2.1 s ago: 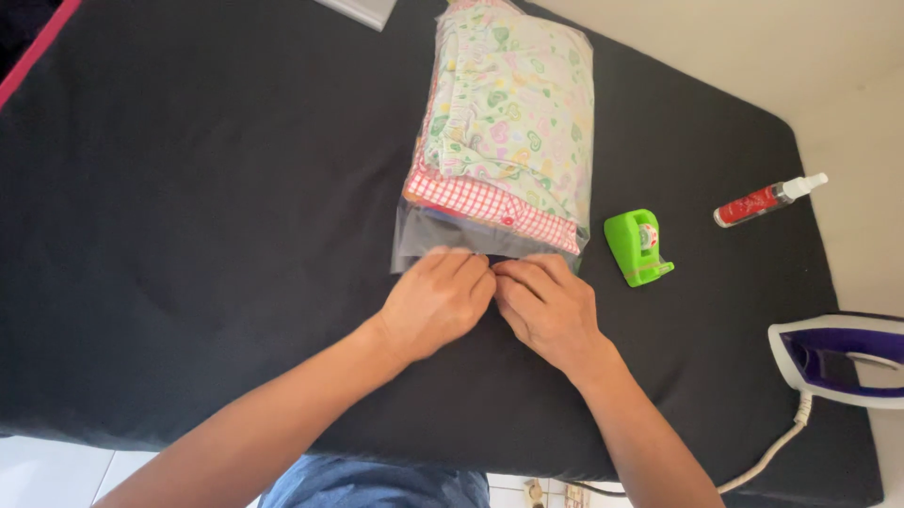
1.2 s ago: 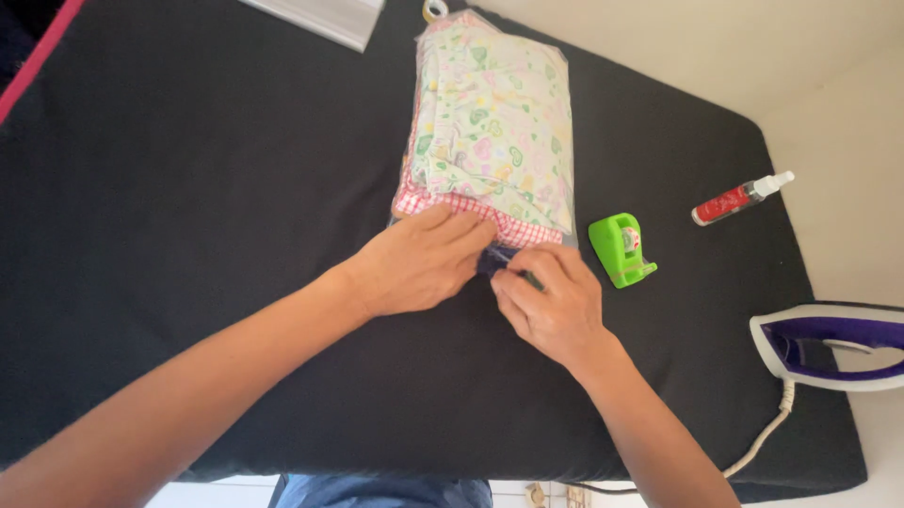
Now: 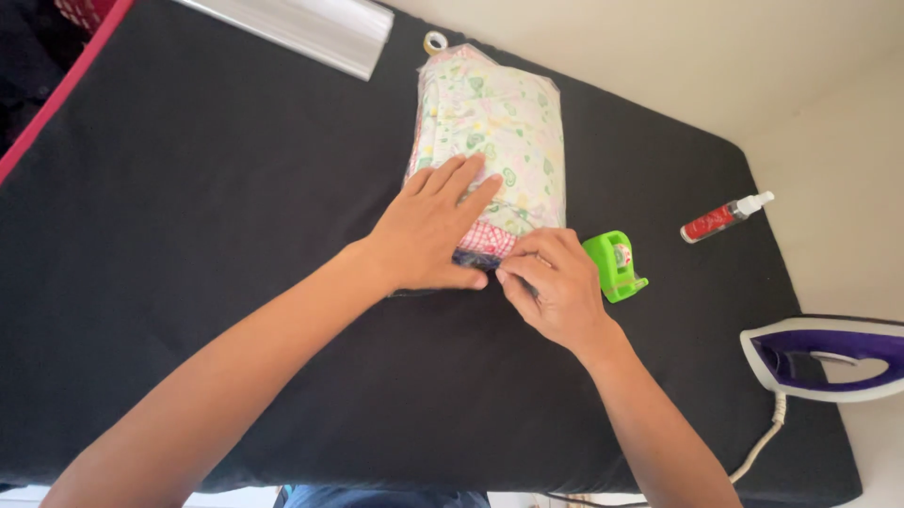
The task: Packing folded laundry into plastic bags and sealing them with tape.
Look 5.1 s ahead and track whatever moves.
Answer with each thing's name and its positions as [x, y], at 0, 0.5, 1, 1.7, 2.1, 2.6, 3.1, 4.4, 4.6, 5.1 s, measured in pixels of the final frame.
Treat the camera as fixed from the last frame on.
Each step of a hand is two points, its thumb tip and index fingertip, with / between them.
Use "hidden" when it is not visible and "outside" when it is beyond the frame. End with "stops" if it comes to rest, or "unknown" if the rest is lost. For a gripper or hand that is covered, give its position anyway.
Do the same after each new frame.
clear plastic bag of folded laundry: [484, 162] [485, 155] [483, 154] [505, 160] [525, 153] stops
strip of clear tape: hidden hidden hidden hidden hidden hidden hidden [633, 267] [630, 273] [674, 248]
left hand: [480, 277]/[497, 176] [469, 248]/[497, 174] [470, 242]/[497, 178] [447, 254]/[436, 154] [522, 305]/[545, 242] [626, 318]/[619, 245] [623, 285]/[606, 215] [620, 279]/[595, 212] [620, 279]/[594, 212] [654, 266]/[651, 240]
right hand: [501, 271]/[508, 267] [503, 263]/[508, 260] [501, 233]/[510, 229] [562, 230]/[564, 226] [664, 265]/[673, 258] [640, 263]/[637, 262] [633, 261]/[629, 264] [638, 272]/[631, 269] [635, 277]/[630, 275] [703, 266]/[675, 263]

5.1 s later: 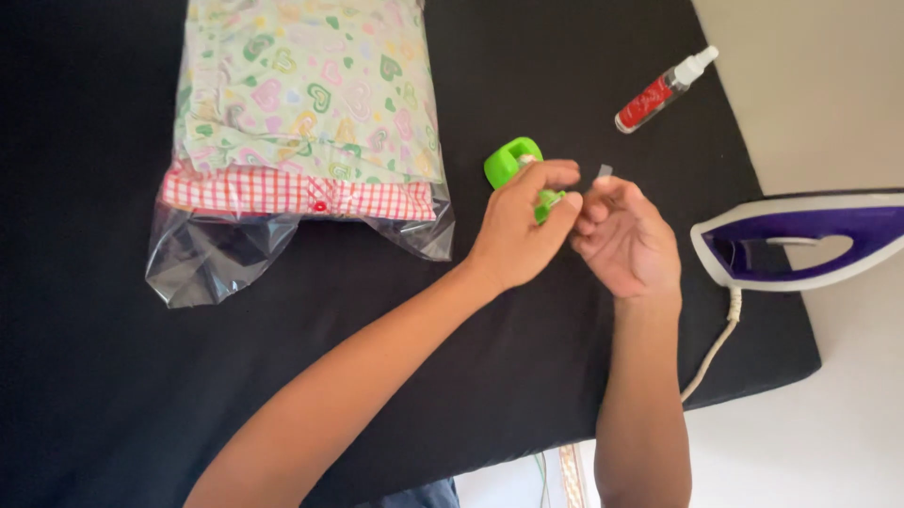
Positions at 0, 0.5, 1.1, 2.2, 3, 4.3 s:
clear plastic bag of folded laundry: [307, 99] [307, 99] [307, 99] [349, 75] stops
strip of clear tape: [603, 174] [581, 189] [581, 206] [503, 214] [479, 204] [459, 171]
left hand: [575, 206]/[567, 172] [571, 206]/[564, 205] [546, 251]/[566, 216] [472, 206]/[459, 196] [484, 227]/[496, 149] [443, 229]/[437, 126]
right hand: [640, 191]/[605, 193] [632, 183]/[602, 184] [589, 202]/[615, 188] [524, 203]/[534, 185] [495, 200]/[518, 187] [479, 150]/[478, 150]

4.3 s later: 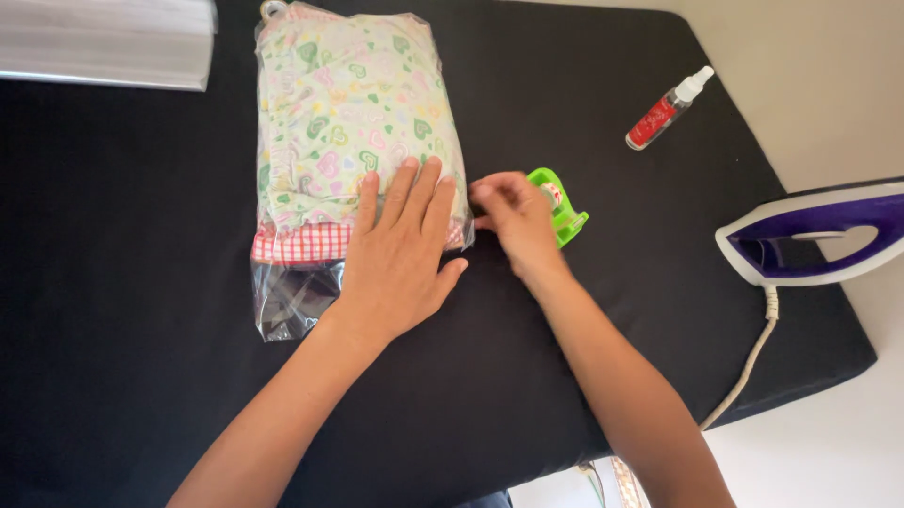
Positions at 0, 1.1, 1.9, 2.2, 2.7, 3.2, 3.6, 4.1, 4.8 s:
clear plastic bag of folded laundry: [360, 138] [348, 147] [348, 147] [348, 147] [348, 147] [348, 147] [348, 147] [348, 147] [351, 160]
strip of clear tape: hidden hidden [570, 209] [571, 210] [584, 189] [553, 193] [570, 211] [579, 180] [308, 231]
left hand: [460, 265]/[443, 179] [558, 243]/[508, 174] [554, 237]/[497, 175] [555, 237]/[497, 175] [568, 229]/[524, 174] [554, 203]/[550, 205] [561, 215]/[555, 217] [536, 297]/[521, 259] [241, 335]/[224, 337]
right hand: [483, 186]/[482, 186] [568, 203]/[567, 209] [580, 214]/[575, 220] [576, 216]/[572, 219] [622, 177]/[593, 190] [600, 182]/[562, 190] [583, 195]/[573, 175] [591, 168]/[601, 149] [320, 229]/[303, 189]

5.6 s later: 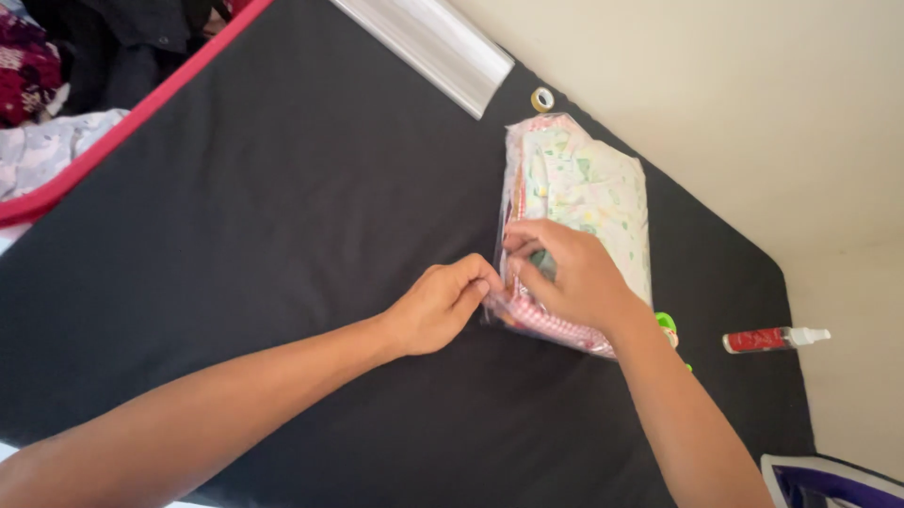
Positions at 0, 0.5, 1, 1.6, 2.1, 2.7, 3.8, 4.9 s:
clear plastic bag of folded laundry: [575, 234] [578, 236] [576, 241] [567, 241] [567, 244] [567, 242] [569, 243] [618, 260]
strip of clear tape: [507, 255] [522, 267] [503, 282] [489, 278] [491, 274] [492, 272] [498, 264] hidden
left hand: [484, 284]/[492, 286] [510, 347]/[509, 331] [491, 296]/[495, 297] [483, 282]/[495, 289] [490, 282]/[493, 293] [491, 291]/[494, 299] [506, 316]/[499, 275] [517, 358]/[522, 284]
right hand: [519, 266]/[511, 228] [534, 268]/[530, 226] [512, 279]/[498, 253] [498, 275]/[491, 239] [496, 270]/[487, 236] [496, 271]/[491, 241] [510, 266]/[503, 248] unknown

